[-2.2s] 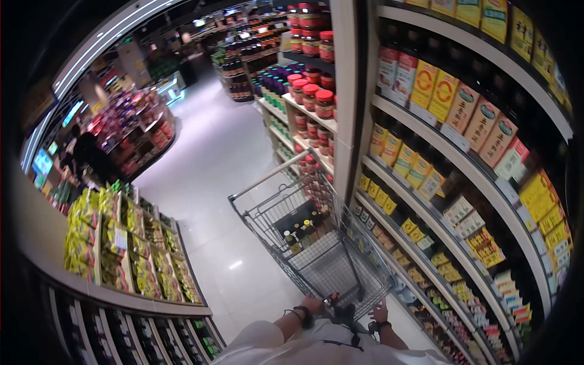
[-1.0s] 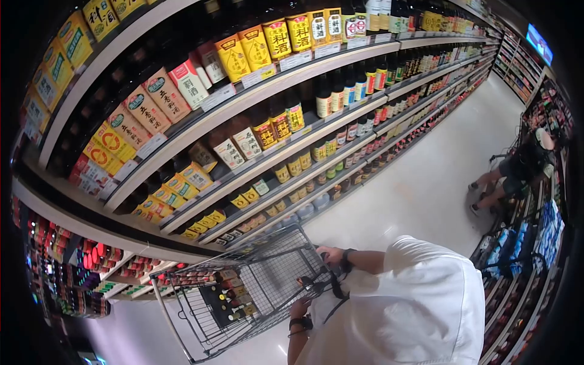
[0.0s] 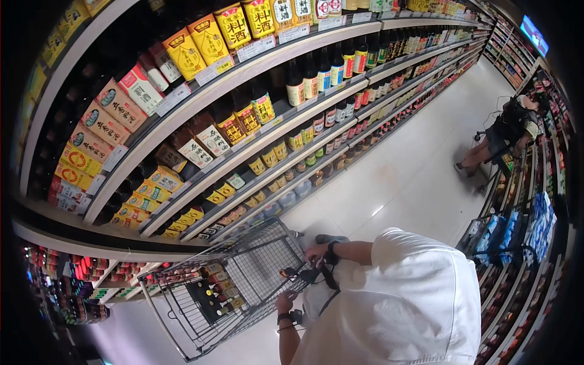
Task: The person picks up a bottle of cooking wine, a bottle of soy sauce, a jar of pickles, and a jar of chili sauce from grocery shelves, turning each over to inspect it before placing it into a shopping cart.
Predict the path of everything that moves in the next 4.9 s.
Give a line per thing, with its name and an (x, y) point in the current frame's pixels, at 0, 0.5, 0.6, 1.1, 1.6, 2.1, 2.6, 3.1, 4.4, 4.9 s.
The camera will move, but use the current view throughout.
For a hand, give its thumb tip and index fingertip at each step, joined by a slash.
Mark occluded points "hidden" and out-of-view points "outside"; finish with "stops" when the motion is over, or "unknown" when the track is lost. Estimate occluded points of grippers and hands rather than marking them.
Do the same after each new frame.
metal wire shopping cart: (233, 285) (241, 277) (241, 277) (251, 273) (259, 273) (263, 269) stops
left hand: (297, 294)/(294, 293) (309, 285)/(302, 284) (313, 284)/(304, 283) (317, 285)/(314, 279) (328, 276)/(324, 273) (329, 271)/(325, 270) (330, 272)/(326, 271) (331, 272)/(327, 271) (329, 276)/(326, 277) (324, 279)/(321, 280)
right hand: (314, 269)/(308, 263) (317, 260)/(309, 261) (312, 259)/(304, 256) (322, 251)/(316, 248) (337, 242)/(332, 239) (338, 232)/(324, 228) (335, 234)/(325, 236) (327, 237)/(321, 235) (335, 239)/(327, 241) (339, 235)/(325, 241)

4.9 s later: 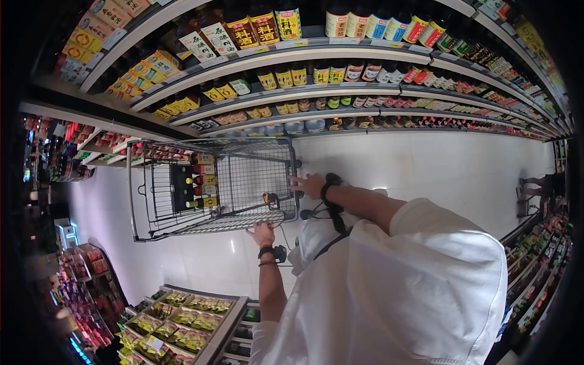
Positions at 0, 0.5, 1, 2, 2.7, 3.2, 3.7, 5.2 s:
metal wire shopping cart: (221, 185) (217, 186) (220, 185) (219, 194) (227, 196) (233, 196) (236, 196) (232, 192)
left hand: (273, 225)/(270, 224) (272, 226)/(268, 224) (284, 222)/(278, 220) (275, 235)/(272, 235) (289, 238)/(284, 237) (286, 234)/(281, 233) (259, 236)/(247, 232) (264, 237)/(257, 231)
right hand: (309, 192)/(292, 190) (303, 194)/(288, 189) (308, 191)/(300, 186) (304, 203)/(293, 200) (311, 203)/(306, 204) (319, 199)/(319, 197) (322, 183)/(317, 183) (289, 77)/(304, 70)

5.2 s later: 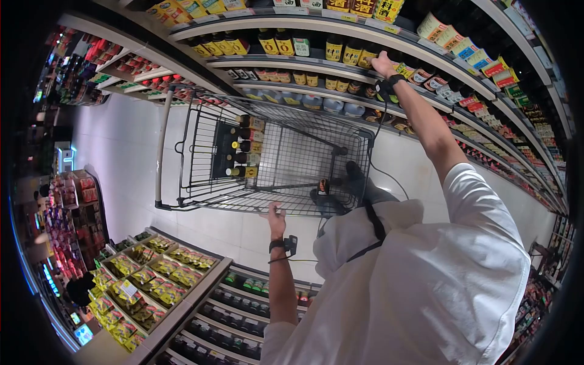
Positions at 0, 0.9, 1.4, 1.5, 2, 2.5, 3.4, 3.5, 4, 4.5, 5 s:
cooking wine bottle with yellow cap and label: (352, 53) (352, 53) (351, 52) (349, 51) (351, 52) (355, 55) (350, 173) (344, 178) (329, 183) (328, 182) (343, 175)
left hand: (284, 211)/(280, 203) (282, 213)/(279, 205) (281, 211)/(278, 205) (281, 211)/(278, 205) (281, 210)/(277, 204) (281, 209)/(276, 203) (347, 188)/(351, 176) (335, 187)/(352, 182) (304, 185)/(351, 188) (305, 185)/(344, 181) (331, 186)/(330, 171)
right hand: (364, 57)/(378, 55) (361, 52)/(375, 53) (346, 38)/(344, 42) (346, 31)/(342, 33) (345, 40)/(349, 37) (351, 50)/(351, 45) (346, 132)/(338, 131) (345, 136)/(335, 132) (346, 165)/(332, 148) (346, 160)/(331, 147) (353, 146)/(328, 160)

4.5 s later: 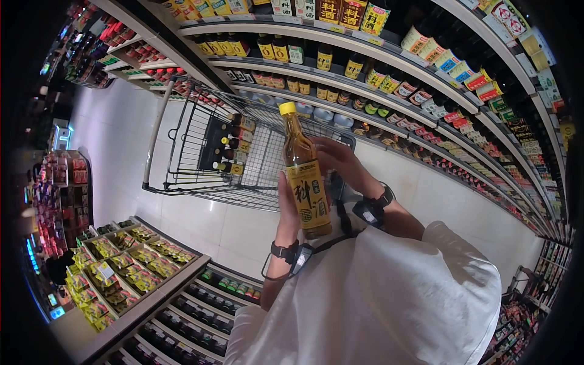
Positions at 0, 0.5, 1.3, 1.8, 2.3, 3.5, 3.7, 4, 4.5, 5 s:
cooking wine bottle with yellow cap and label: (306, 178) (320, 172) (291, 185) (322, 165) (309, 179) (238, 185) (236, 187) (234, 186) stops
left hand: (280, 172)/(317, 173) (303, 175)/(306, 164) (272, 178)/(307, 170) (326, 188)/(305, 169) (317, 169)/(301, 162) (224, 175)/(222, 172) (223, 176)/(221, 173) (223, 179)/(219, 174) (220, 179)/(215, 175) (217, 179)/(213, 175)
right hand: (319, 152)/(308, 141) (328, 141)/(304, 152) (319, 151)/(307, 154) (313, 160)/(313, 159) (311, 179)/(311, 161) (331, 198)/(334, 186) (330, 198)/(333, 185) (331, 197)/(333, 185) (330, 198)/(334, 186) (336, 206)/(334, 195)

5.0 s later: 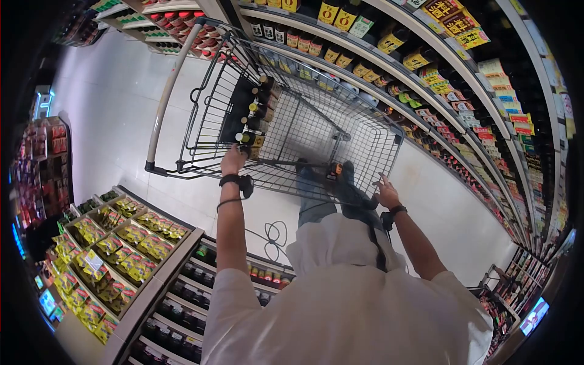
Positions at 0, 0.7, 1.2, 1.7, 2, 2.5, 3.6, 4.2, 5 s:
metal wire shopping cart: (278, 123) (296, 133) (313, 140) (314, 146) (314, 149) (323, 157) (355, 173) (340, 162) (341, 155)
left hand: (245, 154)/(237, 149) (335, 204)/(323, 196) (337, 204)/(326, 198) (344, 210)/(334, 204) (348, 215)/(339, 208) (350, 222)/(341, 215) (411, 220)/(409, 202) (409, 198)/(406, 182) (409, 194)/(402, 177)
right hand: (376, 196)/(374, 184) (381, 197)/(380, 189) (388, 201)/(387, 197) (394, 212)/(392, 209) (392, 223)/(392, 216) (395, 232)/(396, 223) (421, 269)/(420, 267) (426, 247)/(424, 244) (443, 236)/(441, 237)

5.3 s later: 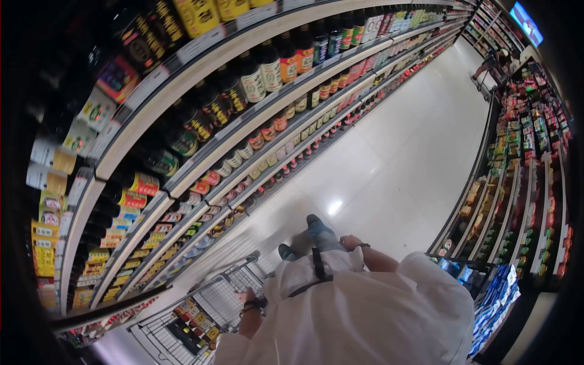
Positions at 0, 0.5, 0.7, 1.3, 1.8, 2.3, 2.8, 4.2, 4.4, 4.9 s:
metal wire shopping cart: (203, 315) (211, 317) (208, 313) (217, 299) (234, 282) (219, 296) (245, 292) (324, 267) (341, 258) (363, 245)
left hand: (249, 288)/(232, 291) (248, 289)/(243, 286) (246, 286)/(241, 287) (249, 275)/(243, 280) (256, 263)/(245, 268) (273, 270)/(257, 271) (284, 257)/(269, 263) (370, 221)/(355, 220) (381, 216)/(365, 217) (397, 209)/(378, 214)
right hand: (338, 244)/(340, 243) (347, 224)/(347, 224) (348, 226)/(346, 226) (341, 221)/(340, 221) (348, 217)/(345, 215) (352, 179)/(350, 180) (354, 167)/(353, 168) (422, 168)/(421, 167) (428, 162)/(427, 163) (444, 160)/(443, 162)

